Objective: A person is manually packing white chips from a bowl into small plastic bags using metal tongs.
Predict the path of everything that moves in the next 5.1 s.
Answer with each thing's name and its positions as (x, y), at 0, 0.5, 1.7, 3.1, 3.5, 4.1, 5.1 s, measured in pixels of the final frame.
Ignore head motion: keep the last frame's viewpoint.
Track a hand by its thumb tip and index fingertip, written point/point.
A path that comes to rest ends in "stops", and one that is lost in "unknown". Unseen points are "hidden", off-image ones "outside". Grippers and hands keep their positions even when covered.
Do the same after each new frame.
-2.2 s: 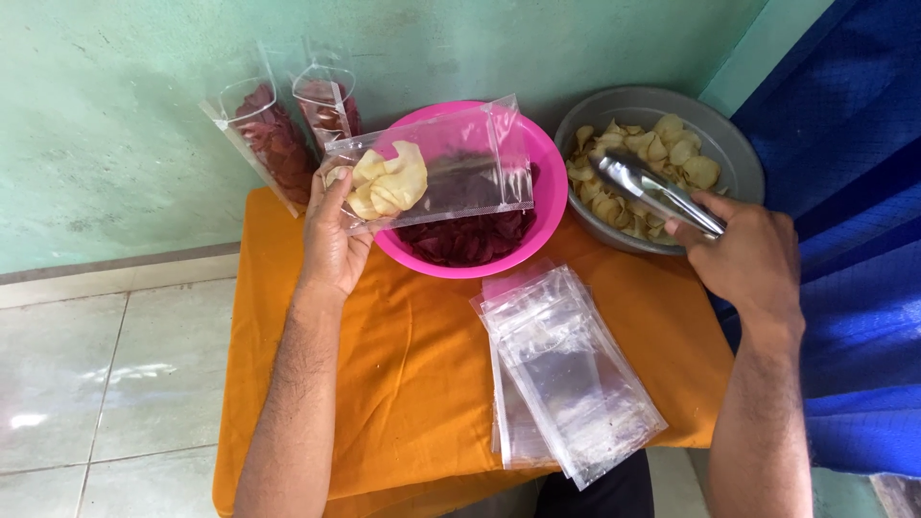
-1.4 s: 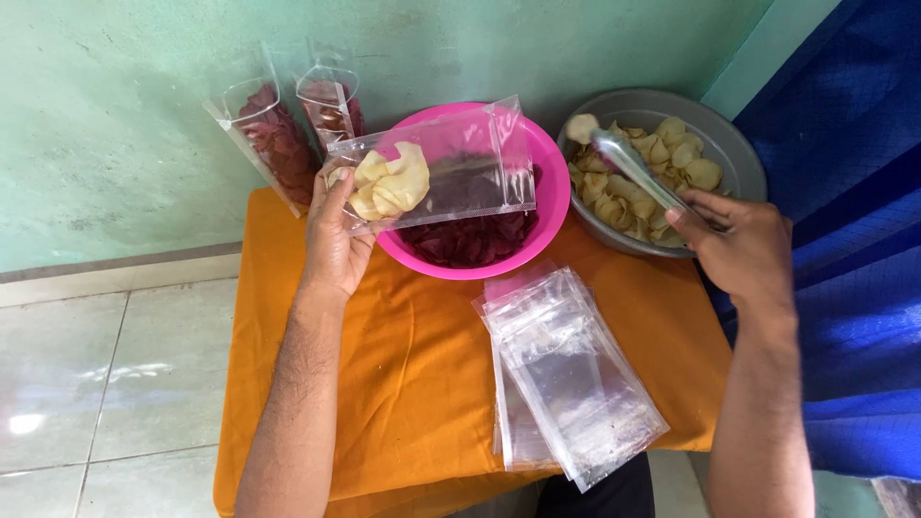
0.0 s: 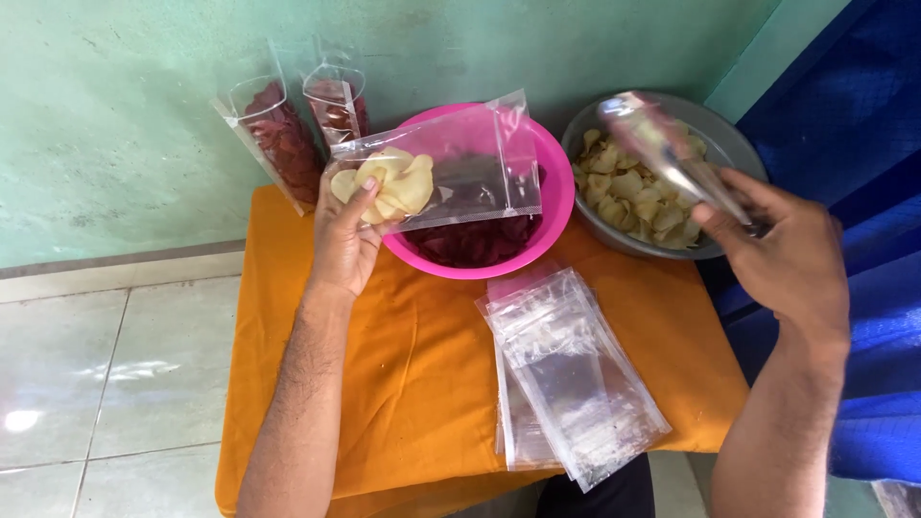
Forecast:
metal tongs: (679, 163) (645, 179) (613, 212) (549, 195) (551, 193) (700, 183) (684, 165)
clear plastic bag of white chips: (435, 170) (437, 169) (426, 168) (445, 186) (437, 182) (428, 167) (428, 170)
white chip with brown spot: hidden hidden (528, 158) (418, 176) (414, 183) (403, 172) (404, 175)
left hand: (370, 186)/(358, 160) (371, 186)/(360, 162) (356, 186)/(363, 171) (394, 203)/(364, 159) (388, 199)/(360, 159) (378, 197)/(357, 158) (376, 197)/(359, 161)
right hand: (702, 219)/(728, 171) (662, 216)/(683, 182) (661, 258)/(658, 222) (585, 226)/(587, 188) (592, 225)/(591, 177) (723, 219)/(739, 183) (704, 207)/(722, 176)

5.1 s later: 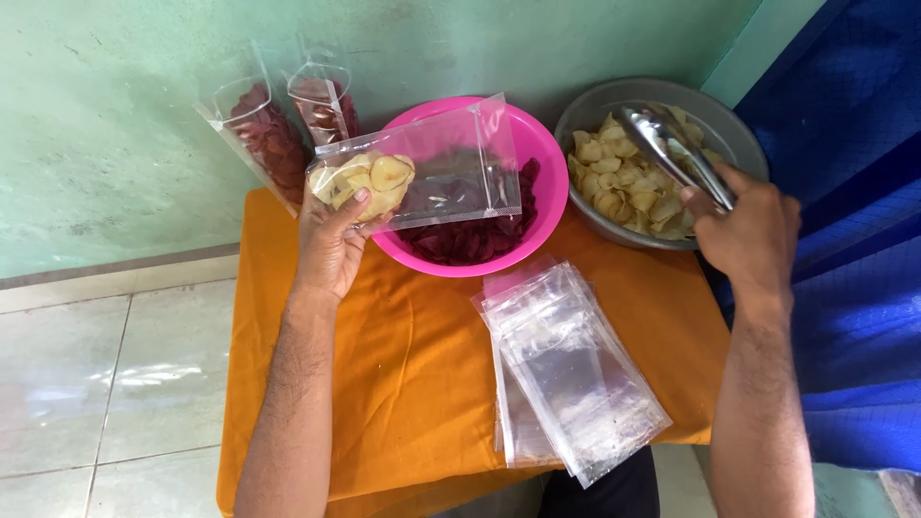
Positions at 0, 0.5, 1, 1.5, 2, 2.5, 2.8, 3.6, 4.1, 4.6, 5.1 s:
metal tongs: (676, 155) (671, 193) (664, 195) (625, 198) (513, 224) (512, 206) (542, 208) (678, 154) (660, 173) (639, 164) (518, 192)
clear plastic bag of white chips: (414, 168) (415, 170) (414, 171) (414, 168) (426, 196) (421, 190) (417, 186) (406, 165) (406, 167) (406, 168) (419, 183)
white chip with brown spot: (390, 174) (387, 174) (388, 174) (388, 171) (402, 196) (403, 182) (404, 187) (389, 177) (389, 178) (389, 178) (403, 189)
white chip: hidden hidden hidden (538, 152) (417, 221) (422, 207) (426, 209) (412, 193) (411, 193) (410, 194) (426, 210)
white chip: hidden hidden hidden hidden hidden hidden hidden hidden hidden (576, 124) (433, 161)
left hand: (362, 198)/(345, 162) (360, 199)/(345, 163) (361, 198)/(346, 163) (359, 197)/(343, 163) (376, 199)/(340, 159) (361, 198)/(335, 163) (356, 198)/(331, 163) (340, 195)/(329, 165) (339, 191)/(331, 165) (339, 192)/(331, 166) (359, 197)/(335, 162)
right hand: (697, 198)/(715, 165) (700, 226)/(701, 195) (692, 228)/(699, 199) (654, 236)/(662, 199) (550, 251)/(541, 215) (551, 243)/(541, 192) (584, 245)/(574, 199) (702, 197)/(715, 157) (684, 214)/(699, 181) (680, 212)/(675, 190) (555, 230)/(556, 200)

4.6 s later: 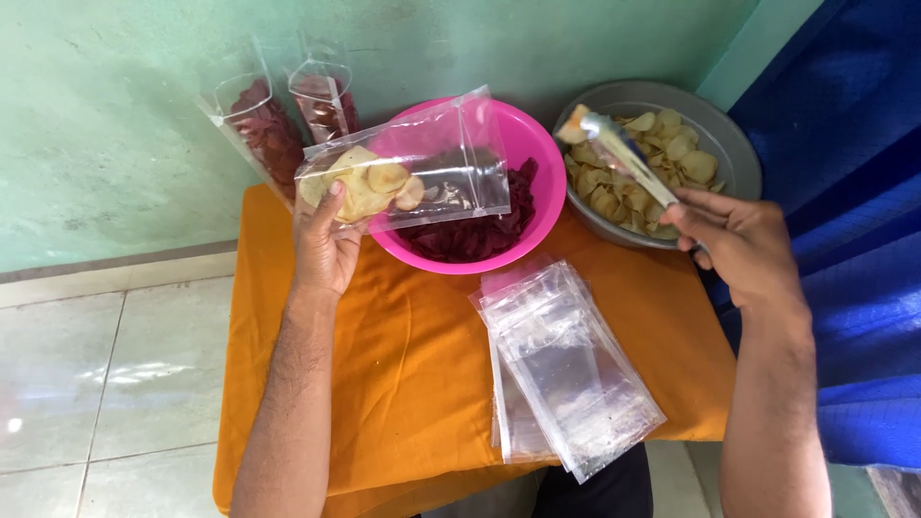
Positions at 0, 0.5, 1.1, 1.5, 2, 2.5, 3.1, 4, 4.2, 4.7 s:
metal tongs: (636, 165) (516, 193) (533, 191) (667, 178) (659, 181) (629, 185) (473, 231) (662, 181) (692, 180) (668, 178)
clear plastic bag of white chips: (404, 167) (418, 182) (410, 180) (400, 168) (401, 170) (403, 170) (415, 204) (407, 176) stops
white chip with brown spot: (387, 177) (402, 188) hidden hidden hidden hidden hidden hidden hidden hidden
white chip: (409, 193) (424, 210) (424, 199) hidden hidden hidden hidden hidden hidden hidden
white chip: (574, 125) (432, 160) hidden hidden hidden hidden hidden hidden hidden hidden
white chip: hidden hidden hidden hidden hidden (539, 140) (381, 228) (403, 195) stops
left hand: (338, 190)/(330, 164) (357, 196)/(334, 160) (343, 187)/(329, 165) (331, 193)/(327, 168) (332, 194)/(328, 169) (334, 195)/(329, 168) (343, 197)/(327, 168) (340, 201)/(338, 172) stops
right hand: (675, 214)/(671, 191) (552, 230)/(554, 201) (570, 229)/(570, 188) (694, 216)/(704, 187) (682, 209)/(694, 185) (654, 222)/(664, 184) (513, 253)/(505, 216) (684, 216)/(700, 183) (710, 211)/(728, 196) (688, 202)/(702, 191)

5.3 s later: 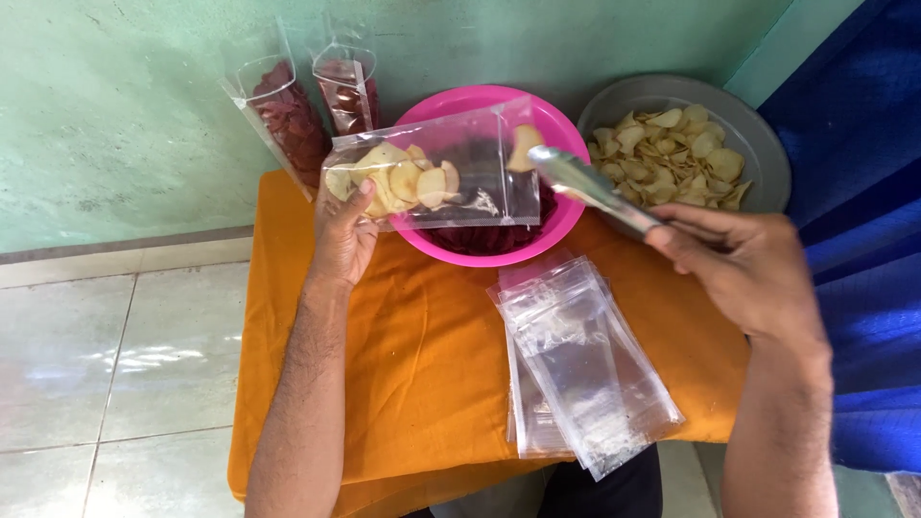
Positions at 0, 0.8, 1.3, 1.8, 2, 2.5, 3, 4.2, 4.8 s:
metal tongs: (612, 201) (523, 193) (509, 204) (565, 228) (515, 227) (696, 137) (696, 161) (483, 182) (532, 216)
clear plastic bag of white chips: (433, 170) (439, 182) (442, 192) (441, 194) (445, 197) (413, 163) (415, 164) (421, 171) (430, 186)
left hand: (368, 188)/(358, 153) (371, 186)/(353, 153) (377, 200)/(360, 146) (372, 199)/(360, 149) (378, 208)/(362, 148) (346, 185)/(343, 155) (348, 183)/(346, 154) (362, 185)/(343, 156) (360, 186)/(346, 159)
right hand: (657, 242)/(660, 211) (557, 236)/(559, 183) (543, 232)/(539, 190) (610, 242)/(594, 205) (551, 245)/(539, 210) (716, 192)/(753, 140) (721, 191)/(732, 162) (514, 221)/(518, 184) (569, 230)/(561, 194)

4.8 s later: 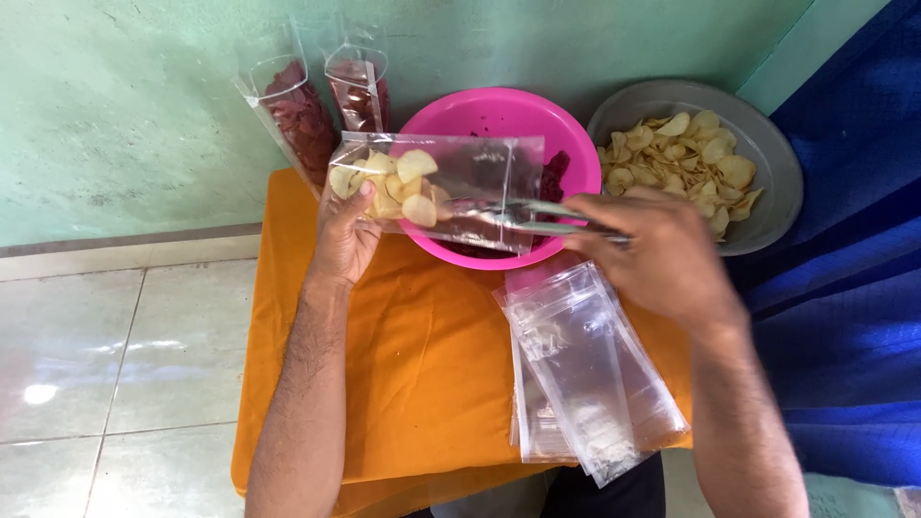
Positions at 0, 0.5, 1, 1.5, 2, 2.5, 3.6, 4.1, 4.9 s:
metal tongs: (540, 219) (564, 228) (525, 212) (744, 166) (704, 147) (528, 190) (680, 176) (677, 187) (677, 187)
clear plastic bag of white chips: (437, 187) (436, 188) (429, 185) (415, 157) (417, 157) (420, 174) (417, 155) (384, 137) (332, 226)
white chip: hidden hidden hidden hidden (651, 94) (450, 157) hidden hidden hidden
left hand: (369, 185)/(355, 159) (367, 191)/(371, 160) (357, 187)/(360, 154) (344, 175)/(351, 155) (345, 176)/(355, 160) (346, 172)/(351, 157) (338, 177)/(362, 163) (294, 161)/(328, 157) (344, 306)/(313, 200)
right hand: (576, 234)/(569, 198) (603, 256)/(601, 206) (560, 242)/(560, 196) (769, 201)/(794, 185) (735, 193)/(743, 174) (575, 228)/(577, 200) (693, 212)/(721, 192) (462, 317)/(458, 245) (322, 298)/(344, 247)

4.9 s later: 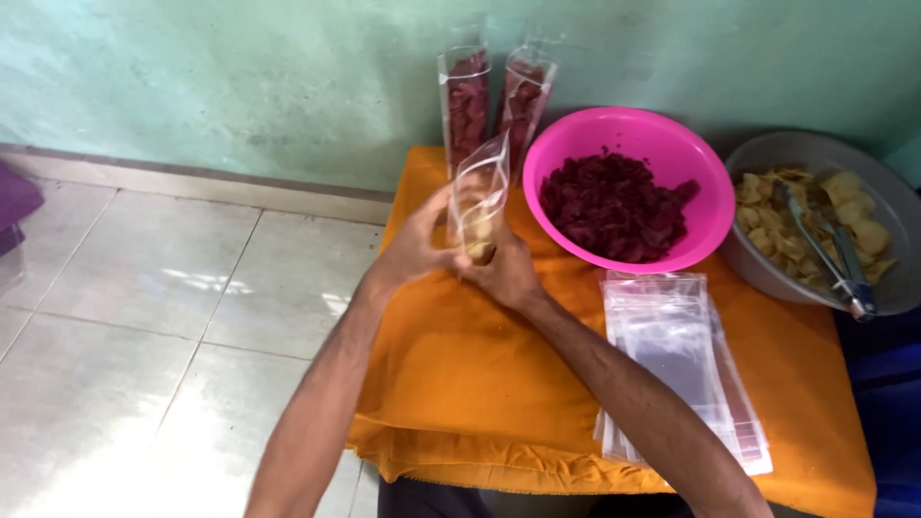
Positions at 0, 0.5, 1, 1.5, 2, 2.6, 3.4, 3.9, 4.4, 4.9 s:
clear plastic bag of white chips: (478, 204) (446, 187) (463, 196) (474, 174) (492, 168) (470, 169) (468, 162) (466, 171) (466, 166) (482, 174)
left hand: (476, 274)/(468, 178) (435, 229)/(453, 138) (460, 145)/(444, 143) (490, 218)/(484, 183) (507, 233)/(492, 191) (495, 223)/(470, 177) (485, 206)/(454, 172) (485, 226)/(458, 178) (500, 221)/(465, 178) (500, 232)/(486, 185)
right hand: (448, 265)/(476, 227) (449, 263)/(470, 209) (448, 256)/(469, 221) (444, 258)/(485, 199) (463, 251)/(500, 197) (466, 257)/(495, 199) (464, 248)/(498, 208) (456, 257)/(482, 199) (464, 255)/(486, 203) (473, 242)/(501, 180)

